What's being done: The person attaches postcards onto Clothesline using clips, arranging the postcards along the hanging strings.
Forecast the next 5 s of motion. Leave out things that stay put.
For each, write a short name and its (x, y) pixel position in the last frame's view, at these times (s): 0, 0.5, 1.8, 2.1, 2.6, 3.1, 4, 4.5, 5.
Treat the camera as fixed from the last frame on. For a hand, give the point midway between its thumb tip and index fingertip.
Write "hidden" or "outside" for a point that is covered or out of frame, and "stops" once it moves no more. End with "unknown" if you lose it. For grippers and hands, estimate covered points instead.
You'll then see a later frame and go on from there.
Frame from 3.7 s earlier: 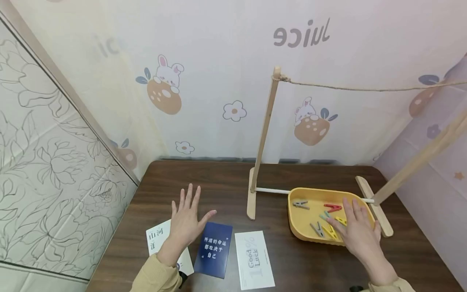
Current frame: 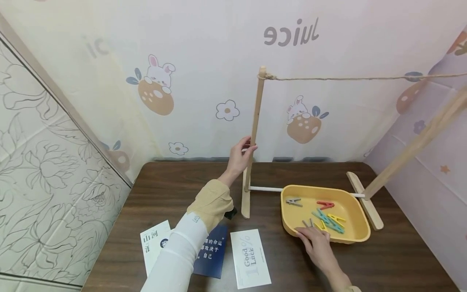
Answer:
wooden clothesline stand: (255, 132) (246, 133) (210, 137) (203, 137) (192, 139) (189, 139) (193, 139) stops
yellow plastic tray: (324, 213) (317, 213) (295, 214) (290, 214) (285, 216) stops
left hand: (263, 142) (256, 143) (222, 147) (214, 147) (204, 150) (201, 150) (198, 155) (204, 173) (226, 196)
right hand: (303, 234) (296, 233) (273, 237) (268, 239) (263, 241) (262, 241) (273, 235) (284, 226) (289, 216)

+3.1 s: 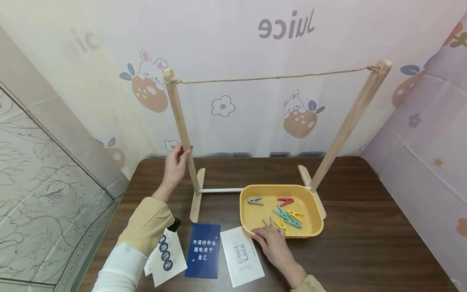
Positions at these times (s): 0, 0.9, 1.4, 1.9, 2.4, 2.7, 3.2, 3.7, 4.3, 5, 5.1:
left hand: (196, 147) (194, 152) (199, 170) (222, 192) (241, 211) (249, 216) stops
right hand: (258, 236) (269, 230) (279, 221) (285, 211) (286, 208) (285, 207) (286, 202) stops

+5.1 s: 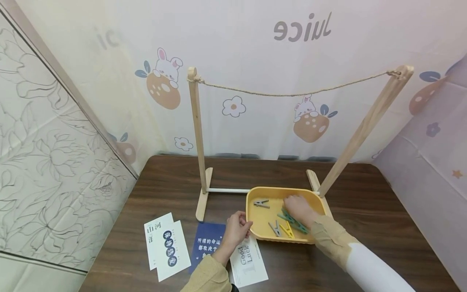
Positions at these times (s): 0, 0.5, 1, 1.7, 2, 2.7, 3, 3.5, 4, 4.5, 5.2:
red clothespin: hidden (287, 205) (290, 210) (289, 214) (284, 219) (283, 222) (283, 222) (283, 222) (284, 221) (283, 214) (282, 186)
navy blue postcard: (208, 245) (208, 245) (208, 245) (208, 245) (208, 245) (208, 248) (208, 247) (209, 248) (207, 246) (204, 245) (209, 228)
left hand: (257, 219) (251, 219) (235, 223) (211, 234) (209, 240) (209, 248) (210, 249) (209, 250) (205, 247) (200, 245) (204, 230)
right hand: (295, 208) (293, 213) (292, 212) (291, 215) (291, 219) (292, 223) (292, 223) (292, 224) (293, 222) (291, 215) (294, 187)

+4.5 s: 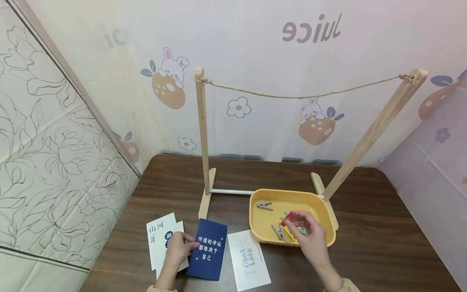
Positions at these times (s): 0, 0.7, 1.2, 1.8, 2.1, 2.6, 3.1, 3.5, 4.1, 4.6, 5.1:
red clothespin: (288, 218) (289, 190) (273, 168) (263, 138) (254, 122) (244, 97) (237, 80) (232, 72) (229, 71) (227, 71) (227, 79)
navy blue postcard: (208, 249) (215, 232) (219, 216) (224, 197) (227, 188) (229, 169) (227, 150) (227, 139) (225, 124) (225, 118) (225, 118)
left hand: (202, 246) (207, 232) (211, 218) (214, 200) (216, 190) (217, 171) (215, 152) (214, 141) (213, 126) (212, 121) (213, 120)
right hand: (296, 219) (301, 191) (285, 169) (274, 137) (265, 120) (254, 92) (246, 74) (241, 64) (236, 60) (235, 59) (234, 65)

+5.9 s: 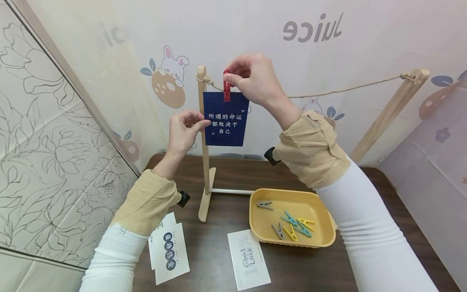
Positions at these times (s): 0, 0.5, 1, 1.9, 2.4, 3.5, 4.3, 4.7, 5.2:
left hand: (213, 121) (214, 119) (212, 120) (211, 138) (224, 163) (253, 206) (259, 219) stops
right hand: (232, 75) (232, 76) (237, 75) (279, 116) (290, 148) (302, 197) (295, 209) (294, 211) (293, 219)

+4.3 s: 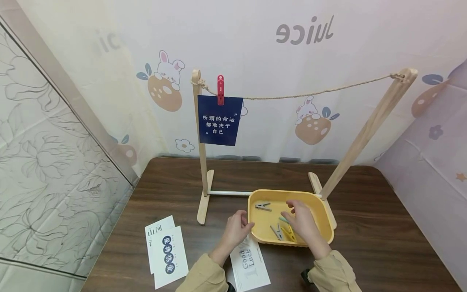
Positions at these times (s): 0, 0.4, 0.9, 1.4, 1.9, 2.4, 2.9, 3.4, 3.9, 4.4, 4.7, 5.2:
teal clothespin: (285, 218) hidden hidden hidden hidden (286, 209) (293, 206) (297, 212) (294, 219) stops
left hand: (257, 219) (257, 220) (257, 221) (258, 221) (258, 221) (249, 218) (238, 235) (237, 245) (237, 248) stops
right hand: (292, 209) (291, 211) (291, 219) (290, 219) (290, 220) (291, 216) (297, 207) (304, 209) (305, 216) stops

